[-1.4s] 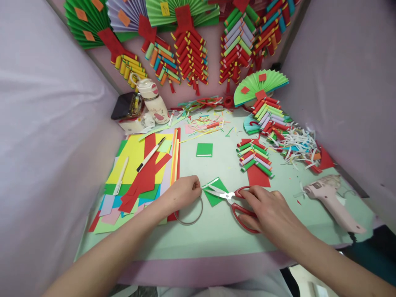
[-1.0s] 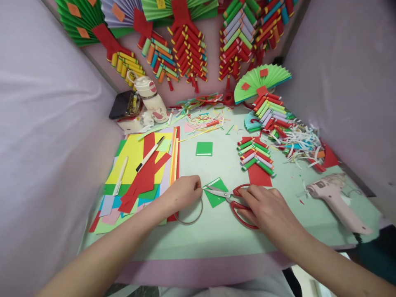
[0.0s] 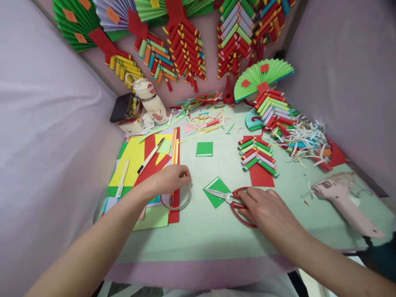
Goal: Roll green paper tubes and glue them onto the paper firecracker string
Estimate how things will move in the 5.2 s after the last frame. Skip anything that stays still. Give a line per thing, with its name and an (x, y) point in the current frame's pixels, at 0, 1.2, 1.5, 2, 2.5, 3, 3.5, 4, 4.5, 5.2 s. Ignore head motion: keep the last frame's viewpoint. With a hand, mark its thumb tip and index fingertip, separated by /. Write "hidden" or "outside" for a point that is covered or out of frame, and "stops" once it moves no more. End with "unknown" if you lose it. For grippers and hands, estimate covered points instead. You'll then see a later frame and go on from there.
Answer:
red-handled scissors: (232, 199) (206, 150) (210, 152) stops
thin roll of double-sided tape: (175, 194) (181, 218) (181, 217) (186, 216) (188, 218) (192, 221) (198, 226) (194, 218) stops
left hand: (192, 181)/(191, 184) (188, 192)/(188, 194) (189, 192)/(189, 194) (197, 196)/(196, 197) (201, 199)/(201, 200) (204, 203)/(206, 203) (211, 209)/(211, 209) (211, 202)/(201, 211) (208, 205)/(202, 214) (207, 207)/(203, 215)
right hand: (239, 206)/(239, 200) (211, 155)/(212, 152) (213, 196)/(205, 190) (225, 193)/(217, 187) (225, 210)/(226, 194) (240, 202)/(241, 201) (219, 205)/(219, 211) (229, 197)/(228, 203) stops

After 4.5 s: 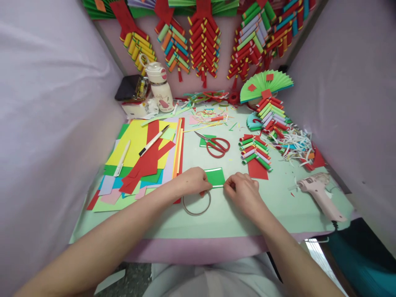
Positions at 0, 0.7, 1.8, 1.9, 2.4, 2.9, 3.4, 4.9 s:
red-handled scissors: (213, 144) (213, 144) (213, 144) (213, 144) (213, 144) (213, 144) (211, 143) (235, 203)
left hand: (210, 188)/(204, 196) (209, 190)/(205, 196) (210, 189)/(205, 196) (210, 188)/(205, 197) (207, 188)/(199, 194) (203, 188)/(200, 191) (202, 189)/(201, 190) (206, 191)/(204, 194)
right hand: (229, 184)/(228, 189) (230, 184)/(229, 189) (226, 198)/(219, 191) (225, 199)/(218, 191) (224, 198)/(216, 190) (221, 197)/(212, 188) (224, 148)/(223, 147) (243, 208)/(240, 199)

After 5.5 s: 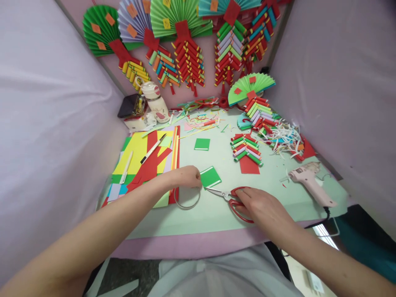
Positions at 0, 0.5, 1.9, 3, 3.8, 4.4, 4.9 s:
red-handled scissors: (230, 198) (235, 202) (204, 146) stops
thin roll of double-sided tape: (187, 195) (195, 187) (183, 178) (194, 187) (190, 187) stops
green paper square: (210, 177) (210, 177) (208, 188) (207, 179) stops
left hand: (199, 184)/(196, 186) (206, 173)/(202, 177) (183, 161)/(182, 165) (201, 171)/(199, 175) (202, 172)/(198, 180) stops
right hand: (238, 203)/(235, 197) (245, 203)/(240, 200) (211, 177)/(212, 182) (207, 169)/(208, 174) (215, 166)/(216, 172) stops

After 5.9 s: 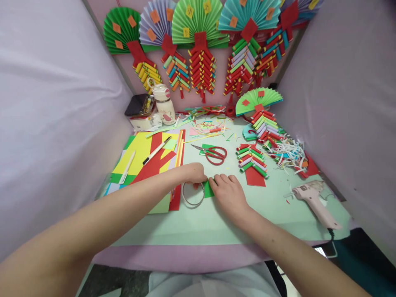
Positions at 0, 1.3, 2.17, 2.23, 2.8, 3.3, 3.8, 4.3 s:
red-handled scissors: (210, 153) (210, 152) (229, 190) (229, 190) (227, 190) (228, 190) (217, 189) (214, 182)
thin roll of double-sided tape: (193, 193) (188, 191) (188, 191) (188, 190) (187, 188) (164, 180) (152, 168) (142, 156)
green paper square: (209, 189) (212, 186) (212, 186) (212, 186) (212, 186) (212, 186) (212, 186) (205, 171)
left hand: (207, 181)/(199, 189) (199, 182)/(198, 183) (200, 182)/(198, 184) (200, 182)/(199, 184) (200, 179)/(198, 180) (168, 166)/(168, 166) unknown
right hand: (217, 185)/(213, 183) (218, 155)/(217, 154) (233, 193)/(233, 187) (233, 194)/(232, 187) (232, 193)/(231, 188) (233, 195)/(231, 189) (223, 195)/(220, 187) (219, 188)/(217, 180)

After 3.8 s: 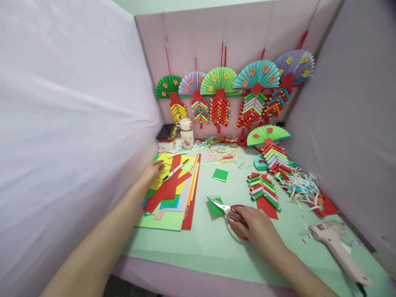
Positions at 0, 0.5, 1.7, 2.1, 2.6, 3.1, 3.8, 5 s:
red-handled scissors: (229, 212) (227, 205) (218, 176) stops
thin roll of double-sided tape: (172, 184) (166, 173) stops
green paper square: (217, 207) (217, 194) (218, 191) (218, 192) (223, 184) (210, 184) (209, 189) (203, 195)
right hand: (235, 219)/(232, 211) (231, 211)/(229, 204) (217, 181)/(220, 186) (220, 181)/(219, 185) (223, 183)/(219, 181) (220, 179)/(219, 181) (218, 183)/(220, 186) (223, 181)/(221, 184)

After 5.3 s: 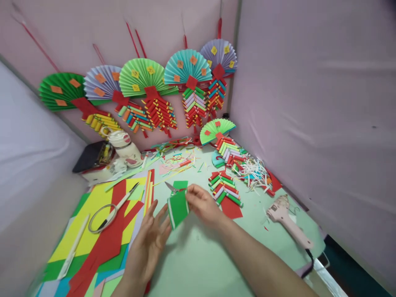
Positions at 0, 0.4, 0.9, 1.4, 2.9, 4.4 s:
green paper square: (178, 209) (168, 244) (176, 234) (171, 253) (182, 230) (183, 217)
small red rolling stick: hidden hidden hidden (181, 163) (151, 201) (151, 201)
left hand: (154, 215)/(158, 204) (158, 216)/(159, 209) (171, 221)/(171, 232) (176, 170)/(178, 168) (169, 201)/(181, 214) (175, 210)/(177, 214)
right hand: (186, 193)/(188, 196) (169, 226)/(173, 227) (175, 218)/(171, 216) (164, 242)/(164, 244) (178, 216)/(176, 219) (189, 203)/(190, 207)

